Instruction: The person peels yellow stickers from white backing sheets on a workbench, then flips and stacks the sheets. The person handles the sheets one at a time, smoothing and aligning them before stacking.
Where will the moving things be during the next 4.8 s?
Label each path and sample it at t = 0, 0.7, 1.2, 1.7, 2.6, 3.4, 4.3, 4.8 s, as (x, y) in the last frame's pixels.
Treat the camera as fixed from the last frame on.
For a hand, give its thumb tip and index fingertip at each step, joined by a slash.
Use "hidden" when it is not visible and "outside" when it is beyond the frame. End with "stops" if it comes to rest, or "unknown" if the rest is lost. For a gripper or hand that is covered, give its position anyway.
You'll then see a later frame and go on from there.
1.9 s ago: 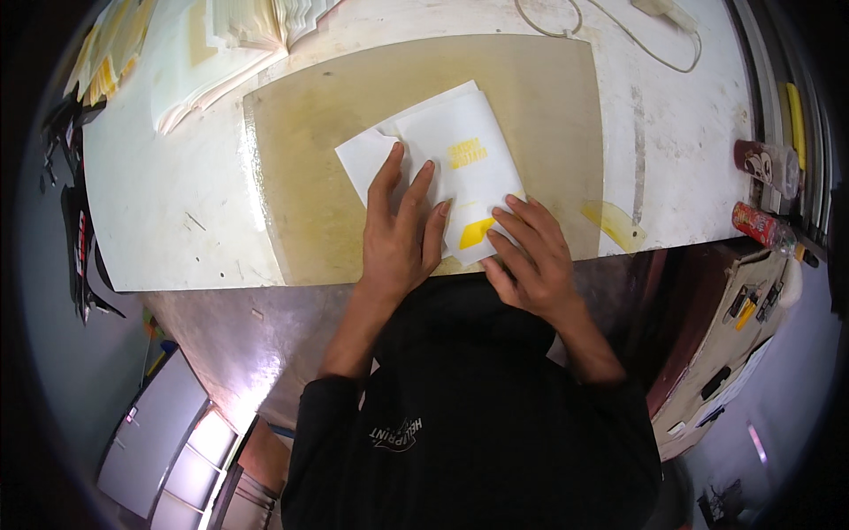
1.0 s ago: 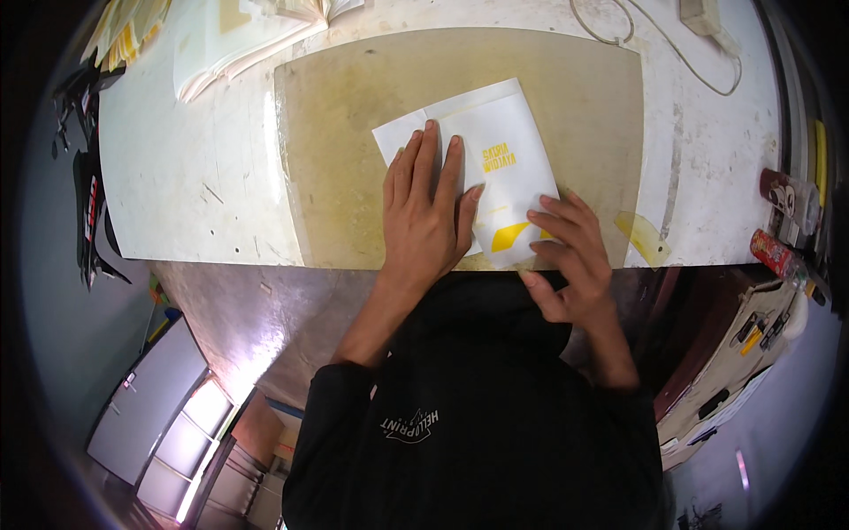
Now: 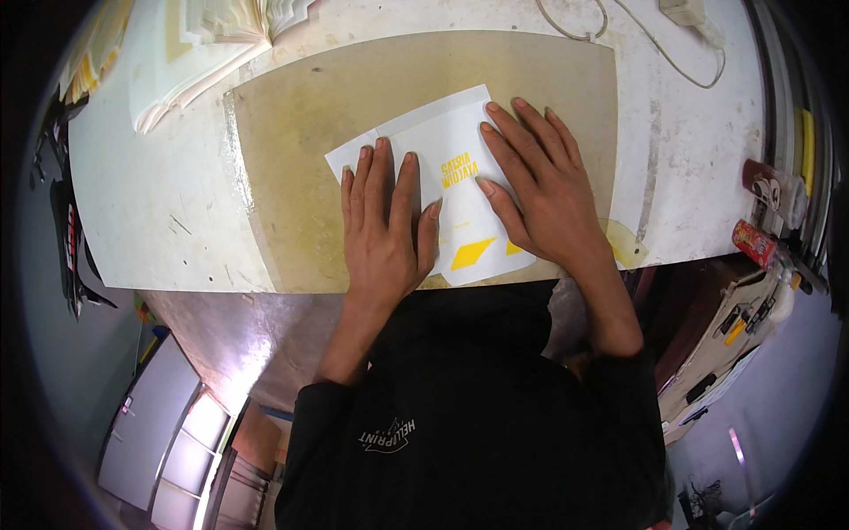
right hand: (486, 182)/(490, 135) (486, 181)/(489, 136) (493, 179)/(494, 133) (496, 179)/(494, 131) (489, 182)/(497, 134) (489, 182)/(498, 133) (510, 203)/(496, 137) (524, 212)/(489, 134)

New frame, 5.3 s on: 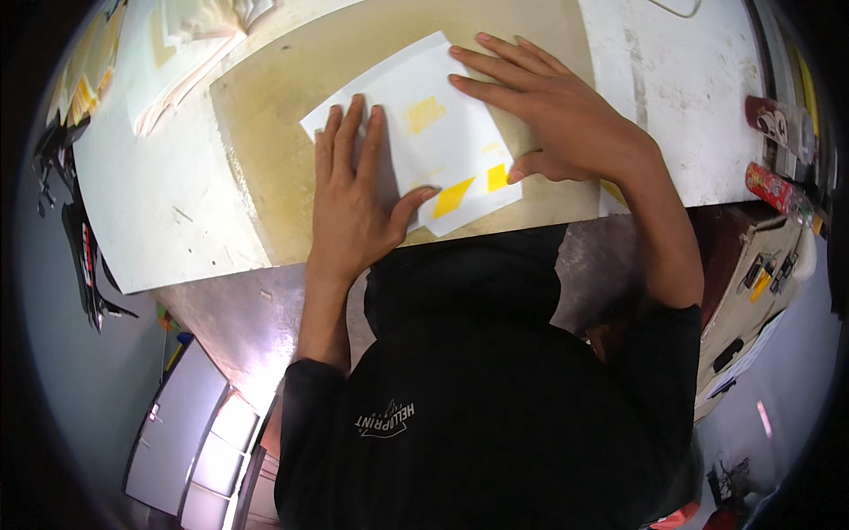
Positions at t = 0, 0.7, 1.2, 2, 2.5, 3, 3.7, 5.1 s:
left hand: (426, 190)/(381, 109) (428, 209)/(383, 107) (427, 217)/(405, 112) (430, 215)/(406, 111) (434, 215)/(406, 116) (484, 162)/(447, 94) (484, 170)/(449, 99) (447, 185)/(409, 119)

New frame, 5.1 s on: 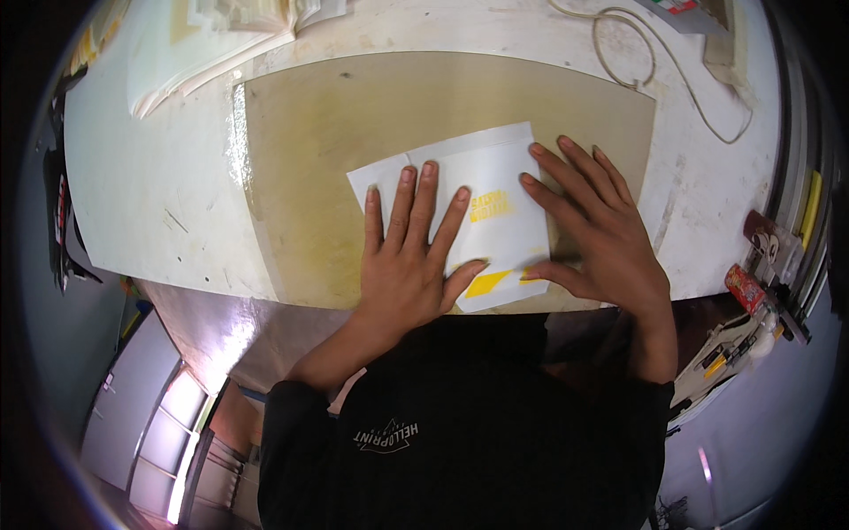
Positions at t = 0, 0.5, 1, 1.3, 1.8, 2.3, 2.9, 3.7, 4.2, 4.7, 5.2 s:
folded white sheet with yellow stickers: (458, 219) (458, 219) (458, 219) (458, 219) (458, 219) (458, 219) (458, 219) (458, 219) (458, 219) (462, 222) (484, 297)
translucent yellow plastic scraper: hidden hidden hidden hidden hidden (619, 272) (545, 258) (537, 177) (534, 209) (617, 270) (617, 270)
left hand: (480, 262)/(460, 191) (498, 261)/(496, 185) (492, 248)/(491, 178) unknown
right hand: (542, 267)/(529, 180) (540, 199)/(537, 180) (534, 187)/(533, 171) (535, 192)/(532, 174) (533, 168)/(530, 153) (615, 286)/(648, 267) (562, 274)/(573, 261) (562, 193)/(568, 173) (561, 221)/(562, 201) (542, 297)/(543, 279) (551, 301)/(581, 293)

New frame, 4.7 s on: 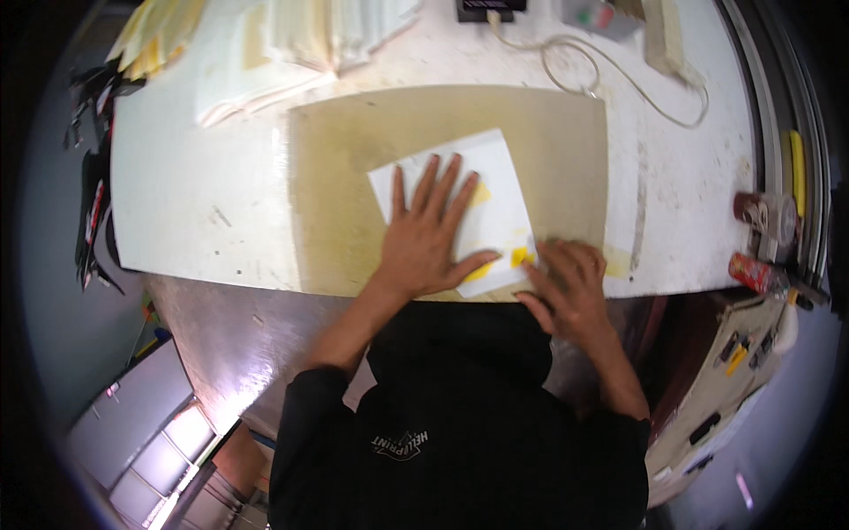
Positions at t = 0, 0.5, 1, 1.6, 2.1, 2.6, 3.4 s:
folded white sheet with yellow stickers: (458, 215) (472, 261) (401, 236) (293, 194) (296, 185) (237, 185) (227, 71)
left hand: (494, 254)/(470, 176) (471, 275)/(482, 249) (314, 231)/(313, 221) (234, 190)/(246, 185) (242, 197)/(249, 189) (185, 212)/(187, 202) (178, 85)/(162, 85)
right hand: (537, 287)/(532, 263) (535, 268)/(554, 247) (499, 250)/(507, 228) (376, 208)/(437, 126) (357, 225)/(366, 176) (359, 218)/(356, 211) (267, 79)/(275, 65)

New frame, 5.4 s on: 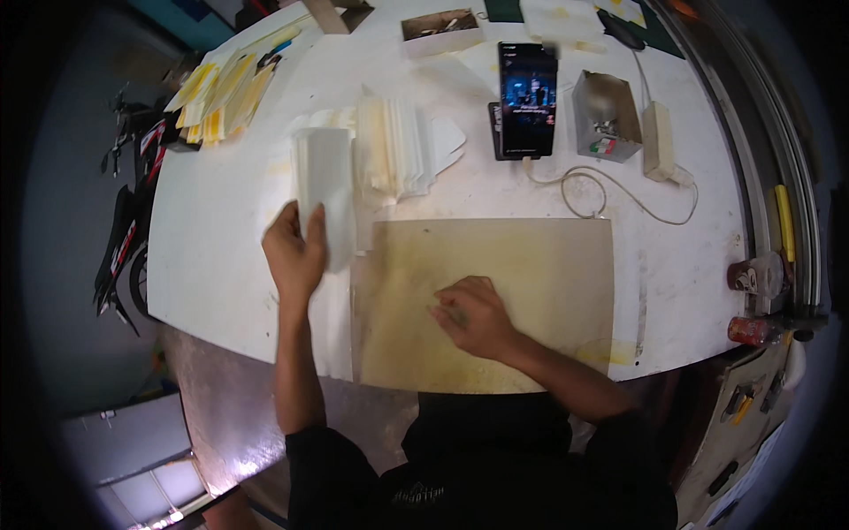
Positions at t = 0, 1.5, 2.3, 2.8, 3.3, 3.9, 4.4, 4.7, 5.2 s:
bundle of white sheets with yellow stickers: (325, 196) (443, 310) (466, 318) (454, 315) (450, 309) (481, 331) (499, 322) (509, 333) (511, 332)
white sheet with yellow lightning logo: hidden (235, 307) (386, 284) (320, 286) (304, 293) (255, 318) (494, 317) (509, 333) (518, 340)
left hand: (319, 208)/(316, 214) (165, 366)/(165, 343) (323, 297)/(324, 282) (249, 316)/(249, 301) (235, 328)/(236, 309) (192, 353)/(187, 330) (541, 341)/(536, 329) (560, 369)/(556, 354) (582, 388)/(581, 357)
right hand: (436, 310)/(443, 302) (484, 325)/(508, 304) (501, 326)/(520, 312) (488, 292)/(500, 254) (484, 293)/(496, 252) (562, 319)/(580, 270) (583, 333)/(622, 311) (580, 343)/(581, 334) (604, 331)/(603, 326)

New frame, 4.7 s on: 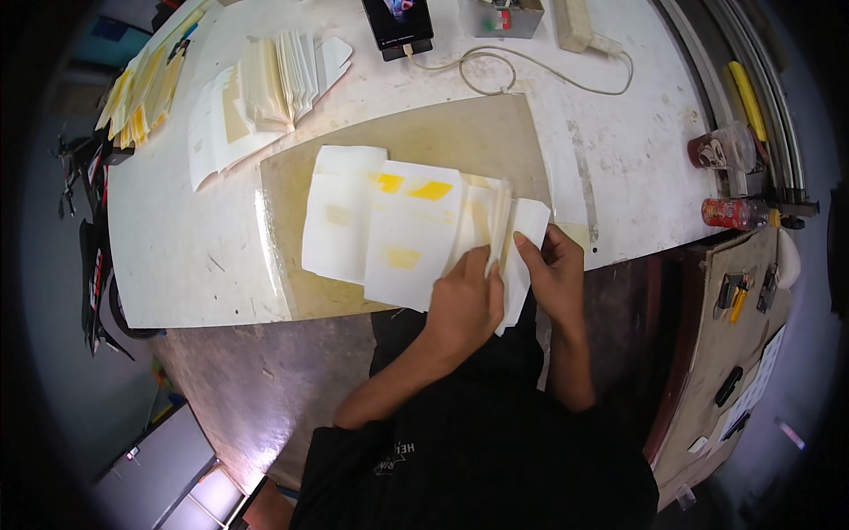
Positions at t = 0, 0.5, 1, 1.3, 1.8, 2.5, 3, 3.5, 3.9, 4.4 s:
bundle of white sheets with yellow stickers: (427, 236) (431, 235) (431, 236) (432, 229) (446, 289) (397, 240) (404, 236) (402, 222) (394, 236) (392, 239)
white sheet with yellow lightning logo: (427, 236) (442, 243) (445, 238) (438, 231) hidden hidden hidden hidden hidden hidden
left hand: (496, 268)/(488, 252) (529, 288)/(520, 252) (449, 275)/(420, 231) (352, 235)/(290, 206) (362, 270)/(343, 209) (328, 278)/(298, 256) (327, 284)/(310, 274) (345, 275)/(330, 266) (339, 271)/(314, 262) (339, 283)/(322, 271)
right hand: (517, 237)/(520, 229) (540, 218)/(541, 214) (534, 245)/(541, 237) (546, 251)/(546, 234) (530, 318)/(550, 268) (498, 229)/(515, 195) (502, 210)/(509, 192) (485, 219)/(491, 209) (479, 227)/(484, 220) (475, 227)/(489, 232)

